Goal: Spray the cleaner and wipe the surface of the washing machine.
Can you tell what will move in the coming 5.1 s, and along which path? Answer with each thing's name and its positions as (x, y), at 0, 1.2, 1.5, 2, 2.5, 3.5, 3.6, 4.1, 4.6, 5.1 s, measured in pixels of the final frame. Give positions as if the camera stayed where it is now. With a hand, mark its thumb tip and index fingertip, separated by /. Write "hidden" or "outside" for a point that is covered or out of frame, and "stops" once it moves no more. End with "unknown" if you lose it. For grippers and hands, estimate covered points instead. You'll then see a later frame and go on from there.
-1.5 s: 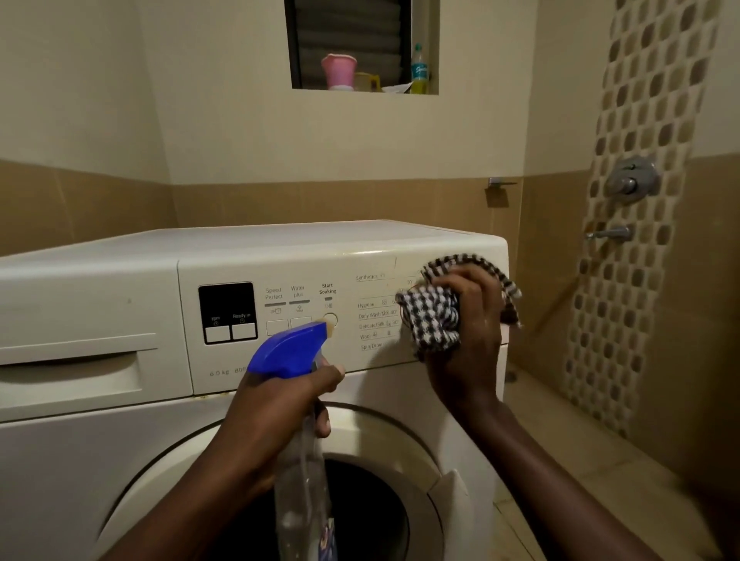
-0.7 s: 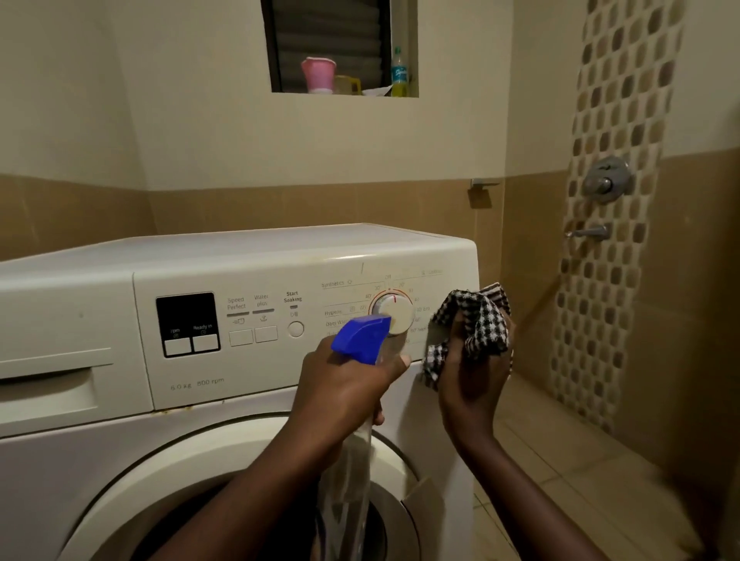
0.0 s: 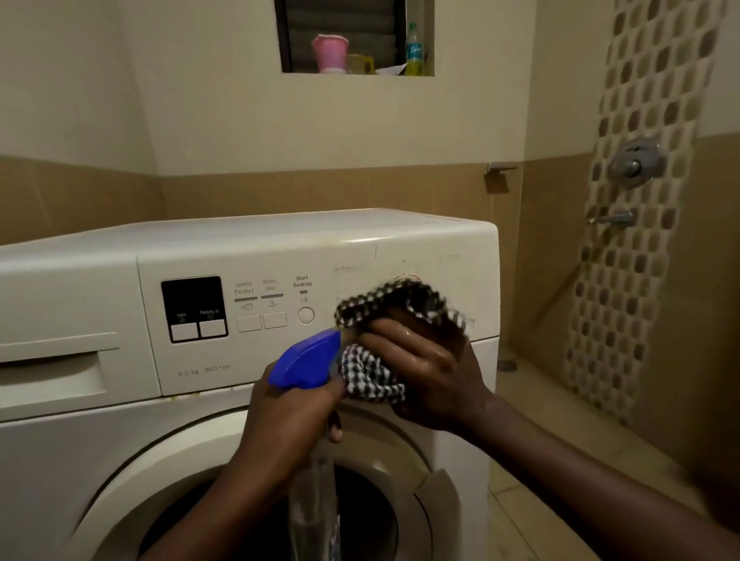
clear spray bottle with blue nozzle: (312, 457) (281, 471) (282, 469) (336, 440) (435, 389) (346, 452) (342, 455) (336, 444) (339, 443) (320, 449)
black and white checkered cloth: (391, 333) (400, 346) (470, 318) (483, 360) (586, 346) (457, 359) (457, 353) (484, 324) (451, 280) (490, 295)
left hand: (331, 330)/(329, 390) (322, 376)/(317, 393) (320, 376)/(314, 392) (379, 338)/(363, 351) (502, 278)/(461, 286) (398, 366)/(375, 382) (393, 370)/(372, 381) (379, 355)/(366, 376) (378, 358)/(365, 370) (362, 360)/(349, 377)
right hand: (372, 363)/(365, 328) (379, 365)/(390, 345) (437, 318)/(458, 301) (458, 361)/(463, 337) (561, 334)/(578, 311) (391, 377)/(436, 324) (397, 372)/(442, 314) (437, 341)/(453, 294) (400, 297)/(408, 249) (460, 302)/(485, 258)

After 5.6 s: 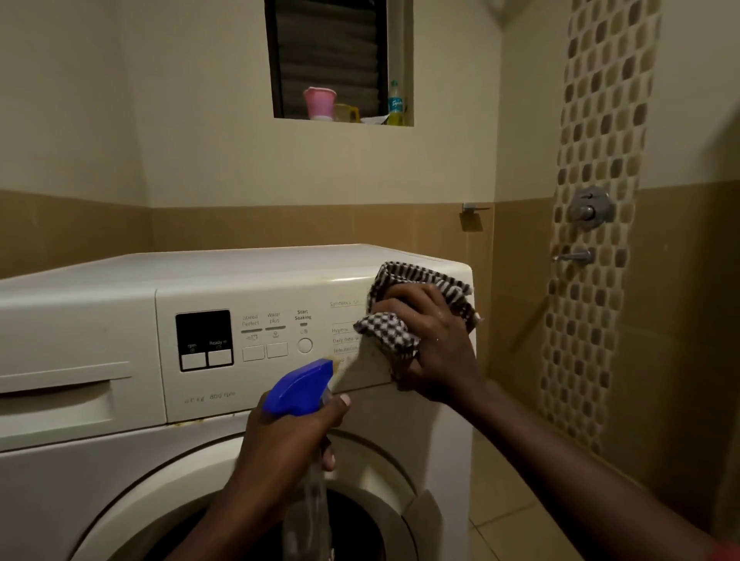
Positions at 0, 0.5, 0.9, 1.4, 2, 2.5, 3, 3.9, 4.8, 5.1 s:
clear spray bottle with blue nozzle: (306, 484) (273, 487) (242, 510) (175, 535) (214, 524) (274, 504) (522, 430) outside outside outside
black and white checkered cloth: (414, 307) (420, 394) (348, 373) (315, 329) (322, 287) (441, 352) (607, 339) outside outside outside
left hand: (343, 392)/(330, 404) (307, 389)/(298, 406) (283, 408)/(272, 426) (221, 414)/(217, 423) (250, 416)/(248, 420) (313, 390)/(300, 400) (552, 338)/(539, 360) outside outside outside
right hand: (382, 336)/(376, 306) (391, 384)/(410, 359) (319, 397)/(325, 351) (269, 342)/(285, 305) (312, 314)/(316, 282) (444, 332)/(452, 325) (604, 346)/(600, 344) outside outside outside

